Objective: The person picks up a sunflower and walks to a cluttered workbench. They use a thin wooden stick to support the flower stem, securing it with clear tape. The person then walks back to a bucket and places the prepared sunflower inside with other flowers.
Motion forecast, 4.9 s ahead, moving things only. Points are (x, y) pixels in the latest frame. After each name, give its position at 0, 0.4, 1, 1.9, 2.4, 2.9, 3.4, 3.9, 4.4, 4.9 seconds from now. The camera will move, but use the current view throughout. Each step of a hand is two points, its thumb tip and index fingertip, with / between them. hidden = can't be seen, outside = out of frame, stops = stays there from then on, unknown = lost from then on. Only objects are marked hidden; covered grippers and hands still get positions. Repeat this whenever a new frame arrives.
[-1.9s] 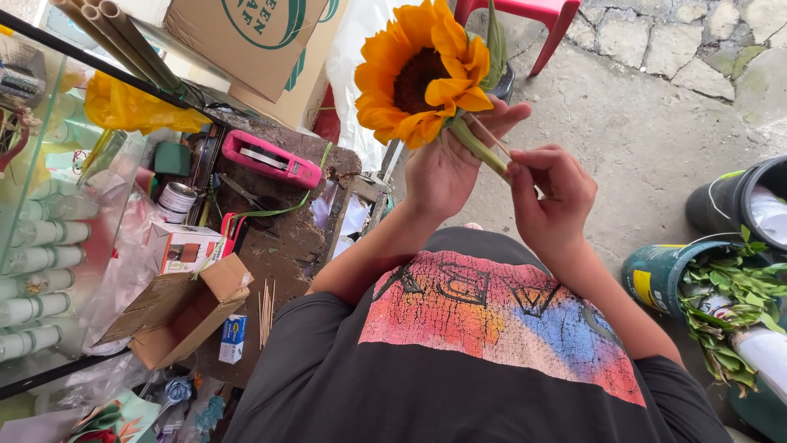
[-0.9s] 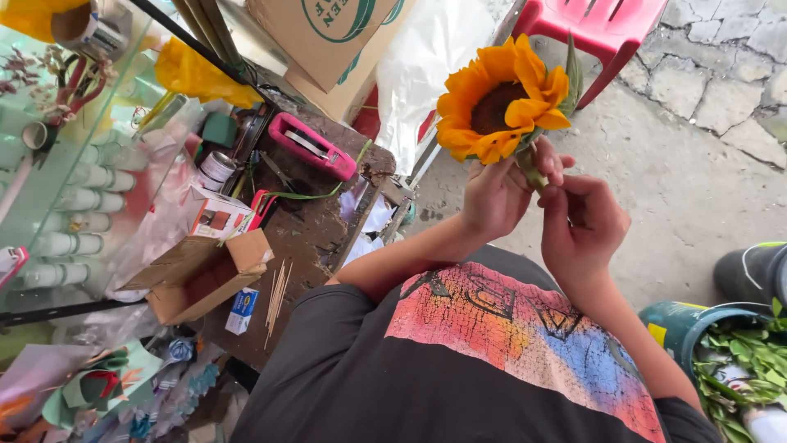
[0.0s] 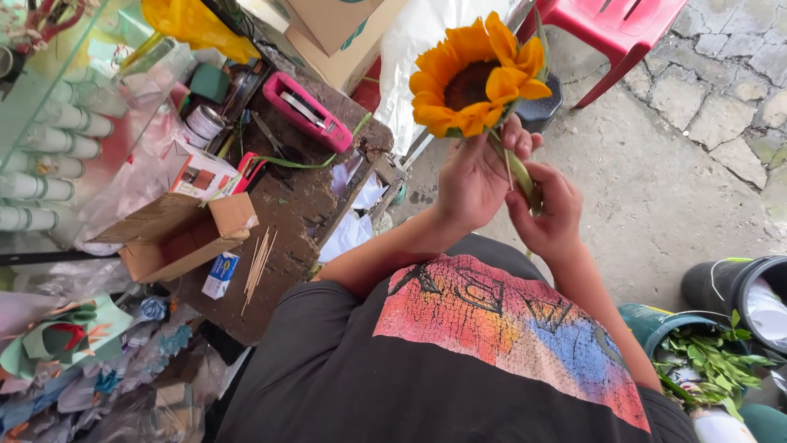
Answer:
sunflower with green leaves: (480, 89) (451, 95) (396, 135) (270, 188) (260, 187) (288, 183) (308, 193) stops
thin wooden stick: (508, 167) (499, 158) (449, 172) (319, 184) (303, 184) (336, 162) (338, 165) (340, 169) (342, 172) (347, 168)
left hand: (479, 125)/(507, 127) (457, 134)/(485, 124) (412, 167)/(443, 163) (337, 188)/(340, 180) (319, 181)/(325, 175) (371, 170)/(382, 174) (331, 114)/(329, 127) (355, 146)/(367, 152) (362, 161)/(360, 158) (355, 163)/(350, 155)
right hand: (509, 192)/(519, 169) (523, 185)/(510, 158) (490, 191)/(471, 194) (374, 186)/(376, 197) (366, 178)/(369, 183) (366, 149)/(364, 146) (371, 155)/(371, 154) (367, 149)/(366, 150) (370, 153)/(368, 156) (374, 151)/(369, 151)

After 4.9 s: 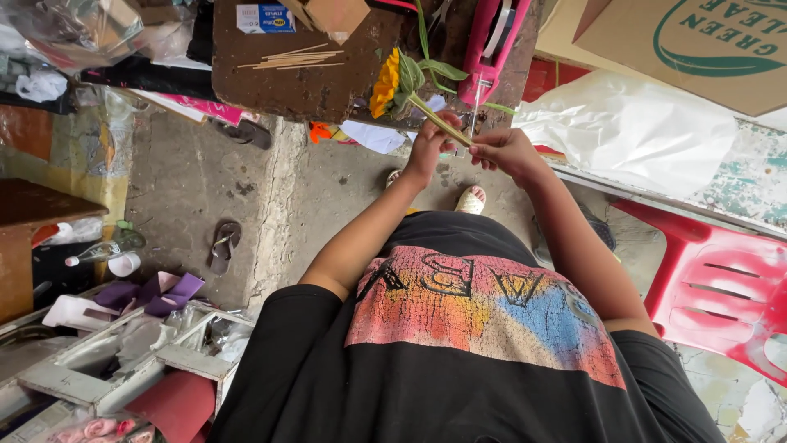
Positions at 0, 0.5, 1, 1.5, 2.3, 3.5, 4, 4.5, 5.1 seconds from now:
sunflower with green leaves: (401, 86) (406, 117) (462, 44) (399, 106) (437, 62) (427, 61) (438, 52) (434, 69) (438, 55)
thin wooden stick: (440, 122) (448, 145) (493, 93) (487, 104) (477, 123) (463, 110) (475, 123) (474, 126) (480, 129)
strip of clear tape: (473, 121) (480, 133) hidden hidden (488, 148) (502, 142) (494, 152) (507, 152) (500, 156)
left hand: (449, 126)/(456, 116) (484, 109)/(488, 105) (465, 155)/(466, 157) (506, 109)/(503, 124) (483, 136)/(478, 129) (511, 142)/(504, 155) (487, 146)/(492, 111) (503, 161)/(488, 165) (490, 148)/(497, 116)
right hand: (470, 149)/(468, 141) (479, 169)/(477, 161) (513, 128)/(515, 121) (476, 155)/(479, 149) (495, 161)/(500, 150) (500, 146)/(510, 140) (492, 164)/(498, 155) (505, 155)/(519, 144) (494, 166)/(505, 156)

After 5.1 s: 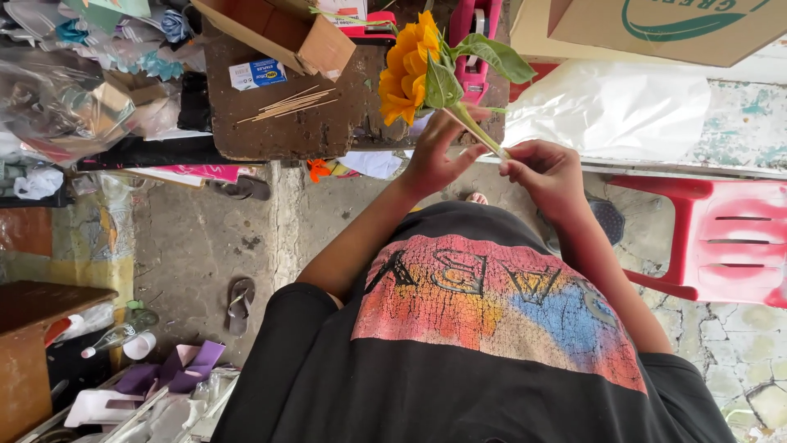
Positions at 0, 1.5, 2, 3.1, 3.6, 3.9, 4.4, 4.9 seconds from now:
sunflower with green leaves: (423, 74) outside outside hidden hidden hidden outside outside
left hand: (489, 146)/(490, 115) (721, 438)/(721, 435) outside outside outside outside outside outside
right hand: (496, 163)/(504, 151) (669, 392)/(674, 412) outside unknown

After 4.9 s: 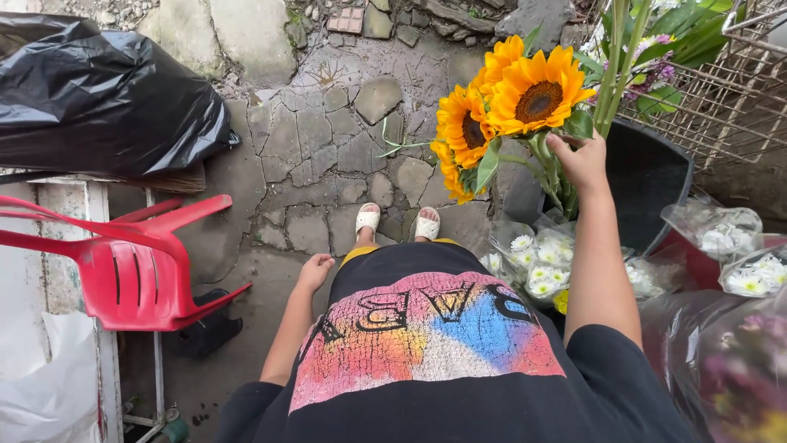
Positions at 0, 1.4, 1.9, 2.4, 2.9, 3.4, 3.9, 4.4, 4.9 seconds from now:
sunflower with long stem: (539, 98) hidden (101, 366) outside outside outside outside outside outside
left hand: (334, 257)/(333, 256) (308, 346)/(311, 340) outside outside outside outside outside outside outside

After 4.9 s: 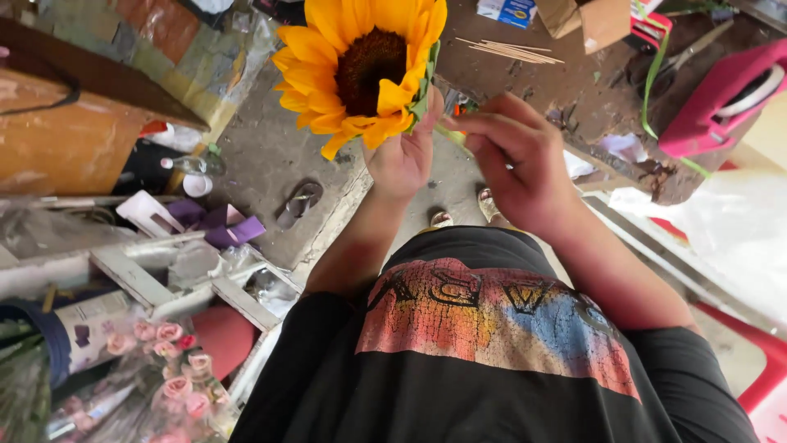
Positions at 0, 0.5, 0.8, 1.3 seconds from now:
sunflower with long stem: (366, 71) (424, 86) (435, 93) (444, 86)
thin wooden stick: (445, 124) (486, 145) (486, 151) (471, 156)
left hand: (400, 109)/(400, 83) (435, 135)/(452, 94) (446, 143)/(465, 102) (459, 140)/(461, 102)
right hand: (470, 130)/(451, 122) (485, 149)/(488, 143) (489, 161)/(494, 151) (476, 161)/(483, 155)

